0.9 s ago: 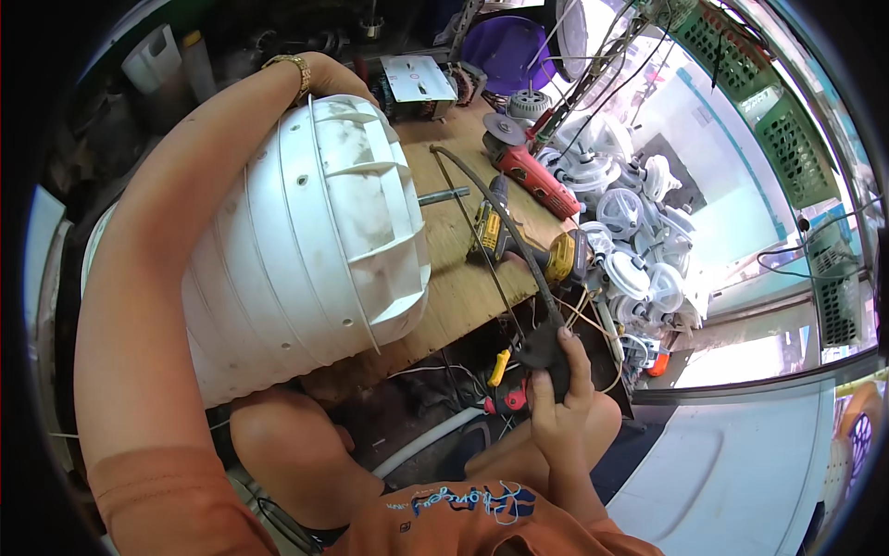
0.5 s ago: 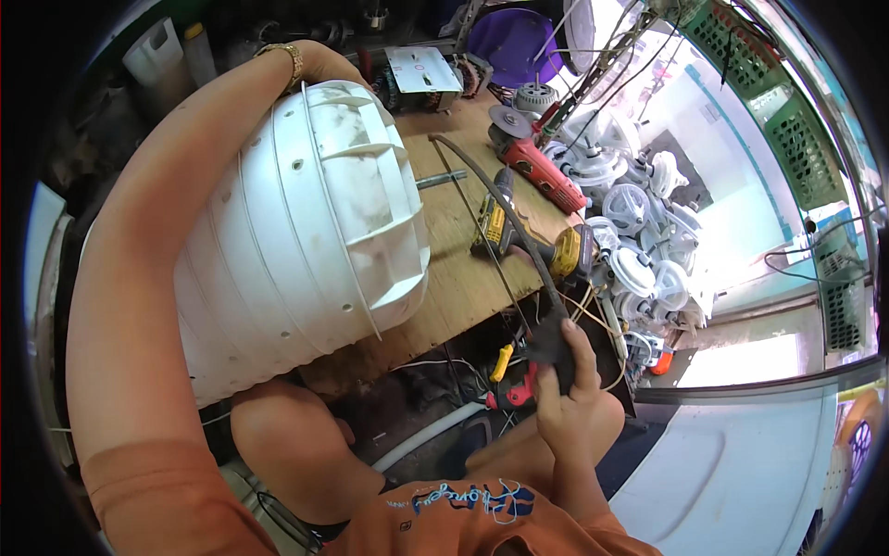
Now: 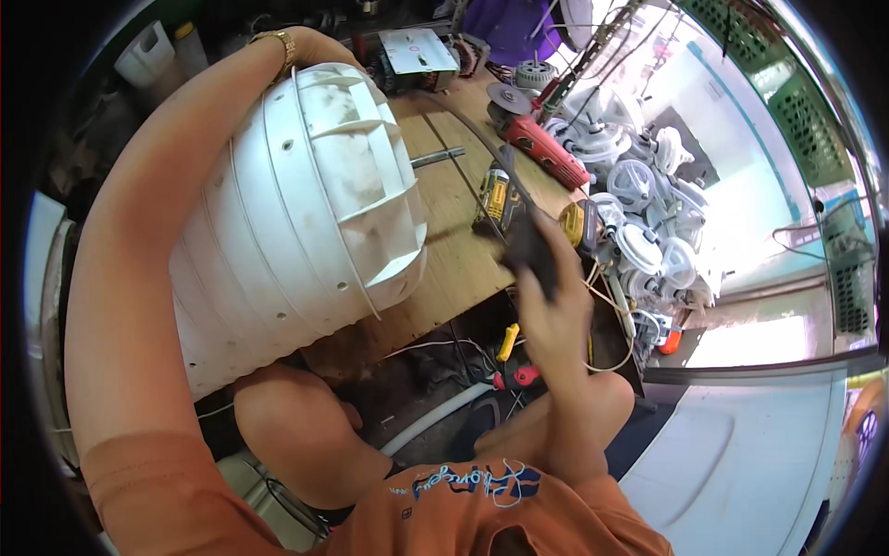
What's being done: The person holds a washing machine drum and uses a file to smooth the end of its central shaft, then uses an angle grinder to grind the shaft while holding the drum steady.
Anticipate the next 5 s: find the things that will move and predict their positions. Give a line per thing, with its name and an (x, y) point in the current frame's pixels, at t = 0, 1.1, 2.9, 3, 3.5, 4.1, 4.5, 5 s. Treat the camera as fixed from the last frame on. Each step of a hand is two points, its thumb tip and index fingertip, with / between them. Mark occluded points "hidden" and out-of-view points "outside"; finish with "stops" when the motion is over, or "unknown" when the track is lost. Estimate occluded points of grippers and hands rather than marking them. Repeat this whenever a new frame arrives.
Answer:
white washing machine drum with metal shaft: (275, 225) (273, 228) (280, 286) (286, 291) (295, 290) (287, 290) (290, 285) (278, 275)
hacksaw with dark wrapped handle: (489, 174) (489, 187) (474, 227) (476, 232) (498, 216) (514, 257) (513, 254) (512, 307)
left hand: (374, 81)/(361, 99) (359, 86)/(344, 100) (376, 121)/(352, 117) (378, 125)/(354, 118) (369, 135)/(379, 126) (376, 133)/(384, 140) (371, 138)/(379, 145) (370, 130)/(358, 134)
right hand: (523, 271)/(538, 215) (550, 286)/(553, 207) (475, 316)/(502, 284) (474, 322)/(501, 292) (518, 305)/(502, 295) (540, 365)/(511, 351) (532, 363)/(507, 351) (540, 410)/(528, 393)

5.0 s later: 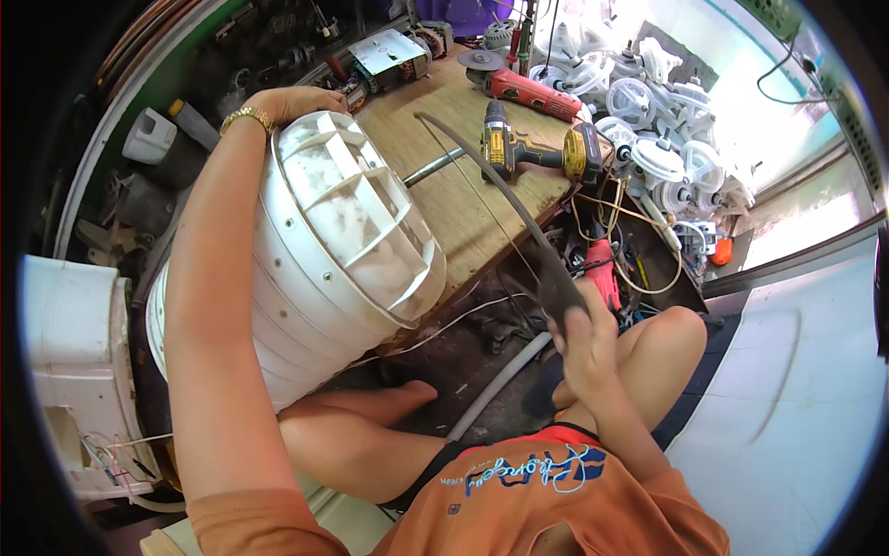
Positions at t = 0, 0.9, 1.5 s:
white washing machine drum with metal shaft: (313, 261) (303, 253) (323, 241)
hacksaw with dark wrapped handle: (507, 215) (491, 195) (461, 111)
left hand: (351, 122)/(344, 129) (328, 103)/(326, 114) (346, 98)/(342, 105)
right hand: (564, 307)/(552, 296) (549, 274)/(540, 270) (491, 178)/(492, 177)

